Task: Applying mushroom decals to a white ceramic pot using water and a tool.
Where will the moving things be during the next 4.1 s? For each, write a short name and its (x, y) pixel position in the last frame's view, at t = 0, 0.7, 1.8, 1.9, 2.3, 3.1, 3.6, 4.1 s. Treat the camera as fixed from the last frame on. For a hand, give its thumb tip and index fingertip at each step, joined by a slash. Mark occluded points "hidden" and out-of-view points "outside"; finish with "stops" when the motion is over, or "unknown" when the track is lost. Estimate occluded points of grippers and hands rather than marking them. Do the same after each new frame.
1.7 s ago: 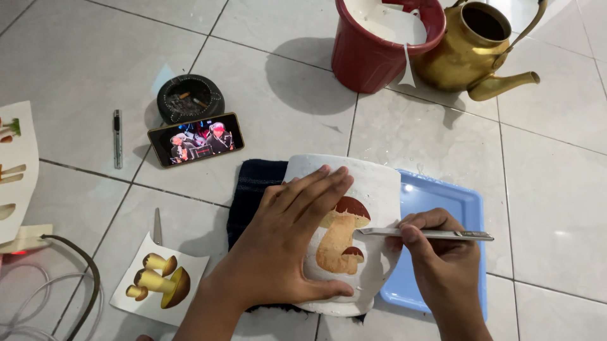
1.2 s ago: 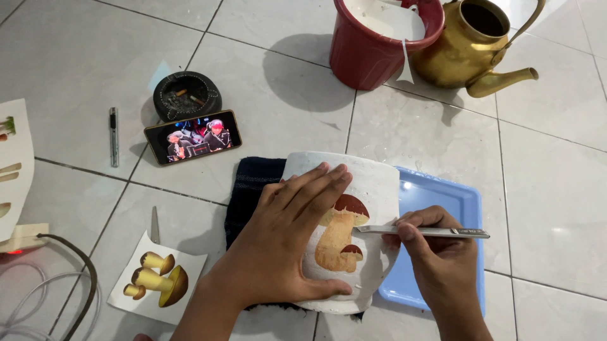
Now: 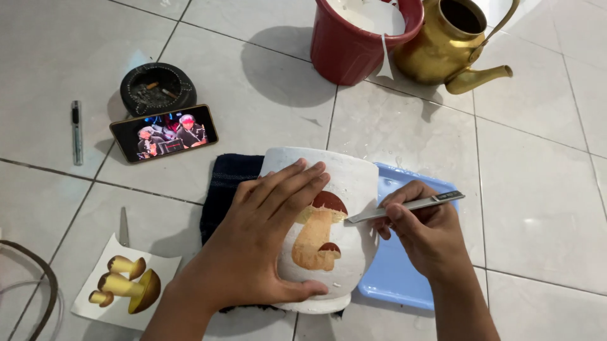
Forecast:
silver craft knife: (405, 207) (404, 198) (415, 228) (437, 237) (400, 277) (373, 285) (368, 285) (349, 293)
left hand: (326, 293)/(324, 175) (328, 294)/(327, 179) (329, 294)/(326, 179) (328, 294)/(324, 178) (333, 285)/(322, 176) (337, 282)/(321, 177) stops
right hand: (395, 207)/(396, 208) (394, 196)/(392, 200) (411, 219)/(406, 224) (424, 225)/(419, 234) (380, 258)/(394, 251) (354, 261)/(369, 248) (347, 260)/(361, 249) (335, 271)/(346, 264)

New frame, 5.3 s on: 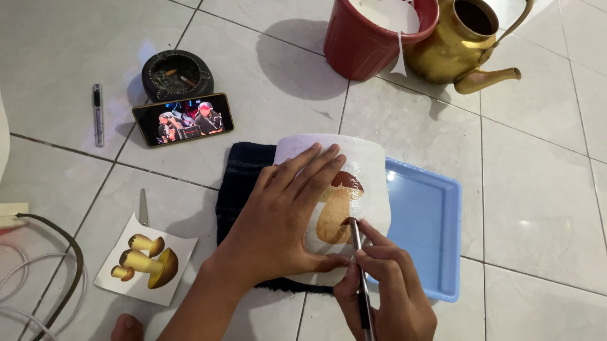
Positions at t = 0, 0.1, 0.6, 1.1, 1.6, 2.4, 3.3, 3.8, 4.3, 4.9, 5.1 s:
silver craft knife: (361, 279) (370, 279) (418, 239) (410, 236) (410, 236) (410, 239) (413, 256) (424, 252) (400, 261) (427, 242) (431, 234)
left hand: (348, 263)/(339, 157) (347, 265)/(337, 157) (341, 267)/(341, 160) (342, 266)/(340, 160) (343, 264)/(341, 160) (343, 265)/(340, 159) (340, 268)/(339, 159) (339, 266)/(338, 160) (337, 266)/(338, 160) (336, 266)/(337, 161) (339, 267)/(360, 187)
right hand: (351, 259)/(360, 257) (364, 260)/(377, 252) (404, 227)/(400, 224) (397, 221)/(393, 230) (396, 220)/(394, 230) (399, 225)/(400, 235) (399, 234)/(405, 244) (408, 229)/(414, 237) (374, 239)/(391, 242) (414, 222)/(416, 230) (430, 218)/(423, 230)

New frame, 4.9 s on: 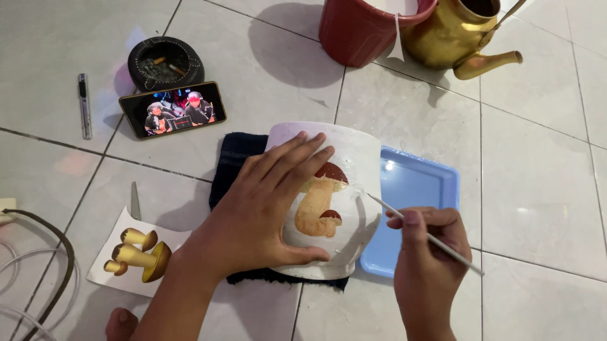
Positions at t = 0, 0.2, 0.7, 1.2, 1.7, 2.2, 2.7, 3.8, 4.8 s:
white ceramic pot with mushroom decals: (320, 199) (317, 200) (311, 203) (311, 203) (311, 203) (315, 204) (317, 205) (333, 212) (335, 210)
silver craft knife: (424, 233) (428, 224) (445, 218) (463, 224) (445, 255) (354, 268) (382, 251) (427, 252) (508, 259)
left hand: (329, 259)/(329, 150) (332, 261)/(353, 177) (365, 285)/(367, 276) (382, 328)/(395, 309) outside/(385, 326) (228, 158)/(224, 141) (252, 164)/(239, 159) (233, 151)/(235, 145) outside
right hand: (411, 213)/(412, 221) (427, 208)/(419, 220) (453, 202)/(442, 219) (473, 206)/(461, 224) (437, 232)/(438, 214) (338, 249)/(330, 229) (369, 231)/(359, 226) (418, 243)/(403, 230) (492, 238)/(479, 222)

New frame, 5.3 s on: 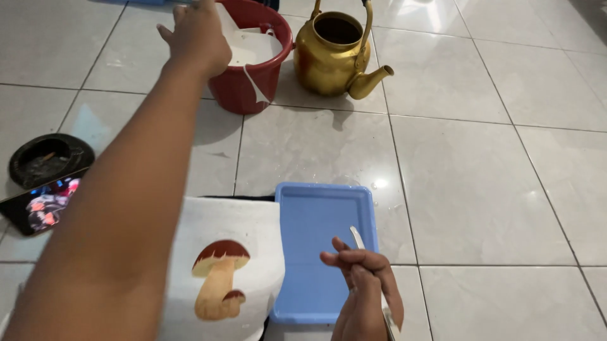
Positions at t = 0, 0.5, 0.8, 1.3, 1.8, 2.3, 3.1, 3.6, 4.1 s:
white ceramic pot with mushroom decals: (220, 270) (220, 270) (235, 266) (211, 271) (153, 295) (160, 290) (156, 298) (152, 297) (160, 295)
silver craft knife: (375, 283) (319, 269) (318, 269) (297, 268) (339, 254) (280, 285) (234, 303) (271, 279) (225, 299)
left hand: (211, 47)/outside (143, 250)/(146, 222) (162, 241)/(201, 236) (128, 251)/(181, 234) (184, 311)/(172, 243) (204, 313)/(187, 233) (190, 322)/(173, 241) (188, 325)/(176, 252) (194, 313)/(165, 232)
right hand: (359, 271)/(347, 254) (308, 255)/(304, 238) (304, 251)/(298, 243) (283, 251)/(275, 240) (345, 235)/(316, 222) (260, 262)/(267, 247) (225, 282)/(234, 266) (256, 263)/(266, 251) (217, 278)/(223, 265)

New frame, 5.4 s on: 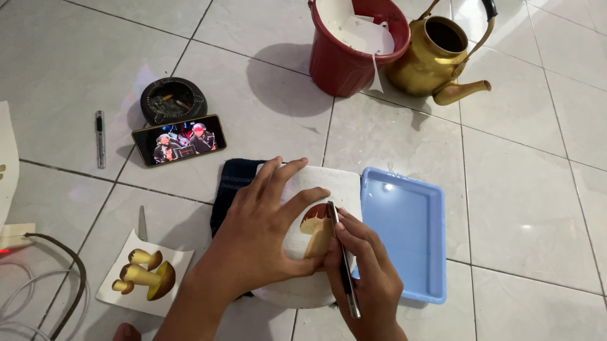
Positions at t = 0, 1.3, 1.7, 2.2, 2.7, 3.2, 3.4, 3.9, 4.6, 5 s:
silver craft knife: (343, 260) (369, 227) (371, 222) (372, 220) (372, 220) (374, 220) (375, 221) (378, 227) (365, 249) (373, 244)
left hand: (323, 258)/(326, 190) (314, 264)/(307, 199) (312, 265)/(307, 200) (312, 266)/(306, 199) stops
right hand: (332, 241)/(337, 224) (350, 222)/(349, 207) (355, 218)/(351, 205) (355, 220)/(352, 204) (354, 223)/(350, 206) (356, 223)/(353, 208) (357, 222)/(353, 207) (358, 226)/(355, 213) (345, 239)/(349, 224) (355, 235)/(358, 224)

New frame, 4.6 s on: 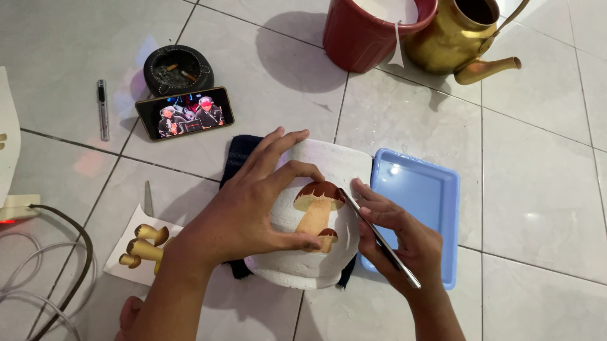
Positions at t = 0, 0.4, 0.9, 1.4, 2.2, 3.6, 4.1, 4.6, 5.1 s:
white ceramic pot with mushroom decals: (311, 214) (313, 212) (315, 211) (312, 216) (309, 215) (312, 215) (303, 205) stops
silver craft knife: (379, 238) (388, 232) (414, 184) (399, 173) (398, 172) (405, 168) (461, 183) (537, 202) (488, 208)
left hand: (318, 249)/(314, 182) (318, 250)/(316, 180) (321, 249)/(319, 182) (316, 252)/(322, 183) (321, 253)/(321, 182) (325, 253)/(325, 184) (337, 218)/(344, 159) (396, 79)/(377, 69) outside
right hand: (358, 226)/(364, 211) (369, 222)/(373, 211) (403, 179)/(398, 174) (384, 168)/(386, 171) (382, 169)/(382, 174) (401, 161)/(399, 167) (465, 171)/(453, 183) (546, 186)/(522, 192) (484, 192)/(476, 205)

